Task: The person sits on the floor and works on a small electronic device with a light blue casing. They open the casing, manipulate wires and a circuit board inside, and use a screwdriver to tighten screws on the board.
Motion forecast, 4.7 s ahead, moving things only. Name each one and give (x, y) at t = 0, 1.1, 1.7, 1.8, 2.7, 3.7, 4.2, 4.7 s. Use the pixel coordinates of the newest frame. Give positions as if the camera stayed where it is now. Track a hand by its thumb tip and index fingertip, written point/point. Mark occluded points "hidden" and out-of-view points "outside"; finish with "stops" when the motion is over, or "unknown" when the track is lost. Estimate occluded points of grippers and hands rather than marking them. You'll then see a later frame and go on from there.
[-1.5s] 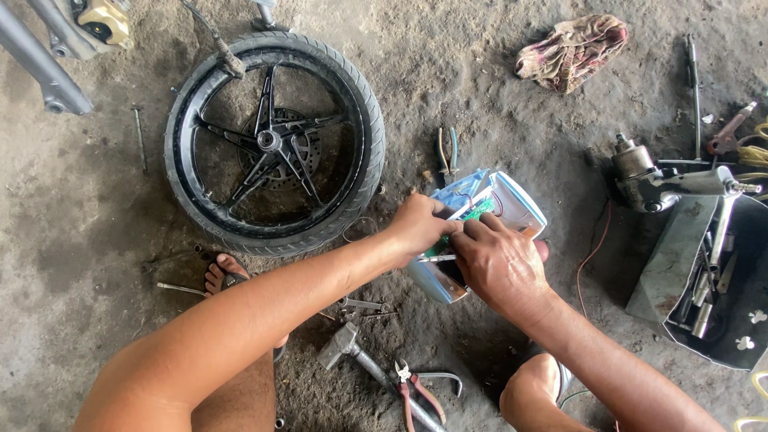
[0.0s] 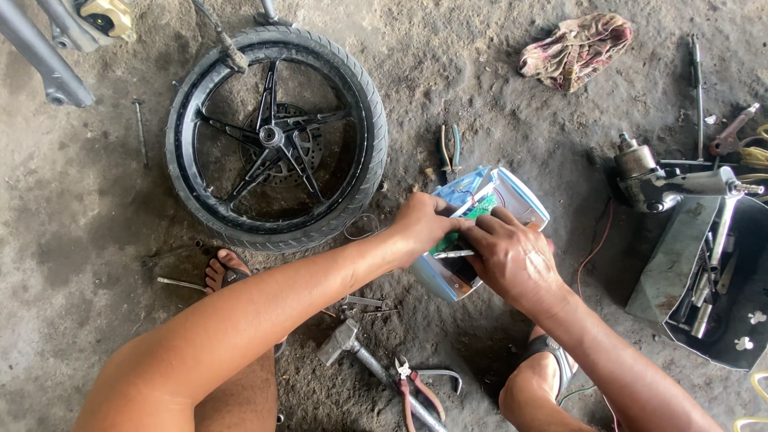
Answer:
red-handled screwdriver: (463, 253) (461, 251) (458, 253) (458, 254) (453, 257) (449, 259) stops
right hand: (470, 255)/(477, 243) (471, 253)/(470, 245) (464, 255)/(472, 248) (465, 255)/(474, 249) (461, 252)/(468, 248) stops

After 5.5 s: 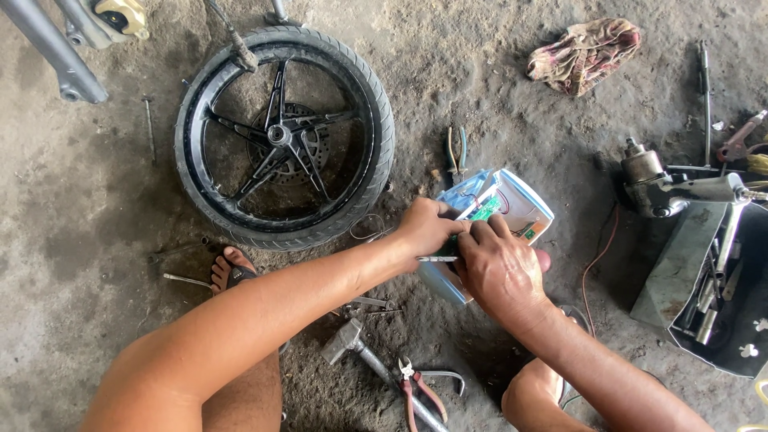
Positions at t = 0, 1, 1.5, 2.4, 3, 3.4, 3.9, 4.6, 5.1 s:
red-handled screwdriver: (449, 258) (447, 261) (448, 259) (447, 260) (446, 260) (452, 261) (680, 256) (521, 281) (519, 277)
left hand: (477, 230)/(469, 223) (476, 231)/(468, 224) (474, 231)/(465, 222) (474, 230)/(466, 222) (474, 230)/(465, 223) (479, 234)/(466, 225) (473, 237)/(462, 236) (469, 243)/(464, 244) (469, 242)/(464, 243)
right hand: (462, 257)/(469, 252) (456, 257)/(469, 256) (458, 256)/(470, 254) (457, 254)/(469, 255) (462, 253)/(465, 255) (467, 252)/(469, 256) (694, 210)/(635, 212) (538, 305)/(534, 285) (534, 300)/(528, 280)

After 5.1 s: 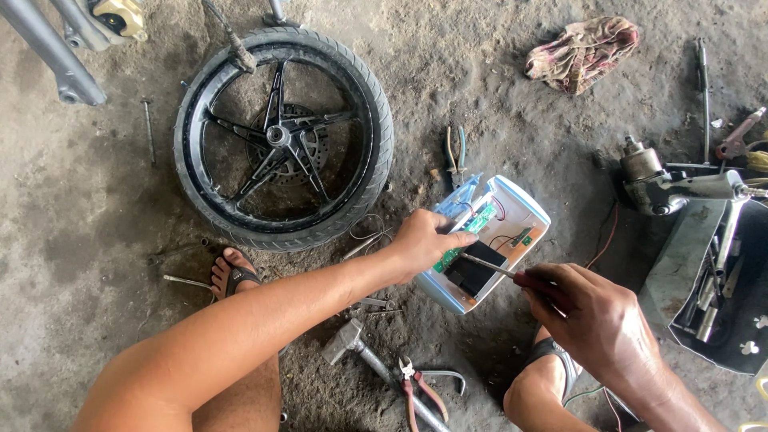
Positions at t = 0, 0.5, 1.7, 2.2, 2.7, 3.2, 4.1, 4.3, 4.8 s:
right hand: (533, 300)/(527, 280) (530, 299)/(525, 281) (521, 304)/(521, 281) (518, 302)/(514, 268) (523, 315)/(513, 282) (518, 301)/(515, 278) (522, 311)/(512, 277) (515, 300)/(534, 291) (517, 303)/(526, 285)

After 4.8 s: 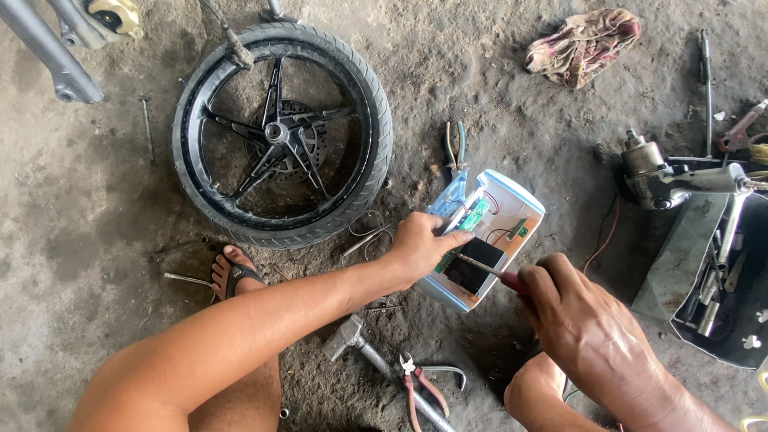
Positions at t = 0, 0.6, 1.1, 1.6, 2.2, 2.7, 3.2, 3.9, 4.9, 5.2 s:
right hand: (517, 303)/(527, 284) (515, 310)/(521, 279) (515, 299)/(533, 292) (512, 305)/(518, 287) (515, 310)/(514, 284) (508, 312)/(519, 295) (506, 314)/(508, 280) (510, 311)/(512, 280) (511, 306)/(525, 296) (510, 307)/(520, 292)

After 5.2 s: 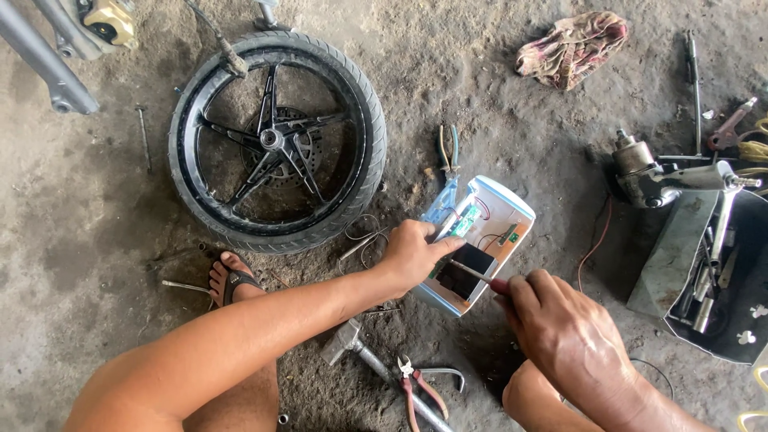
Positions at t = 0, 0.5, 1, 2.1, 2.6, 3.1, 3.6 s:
right hand: (503, 306)/(512, 291) (502, 311)/(502, 286) (508, 315)/(504, 292) (511, 311)/(502, 286) (519, 317)/(498, 287) (505, 309)/(503, 293) (514, 311)/(509, 294)

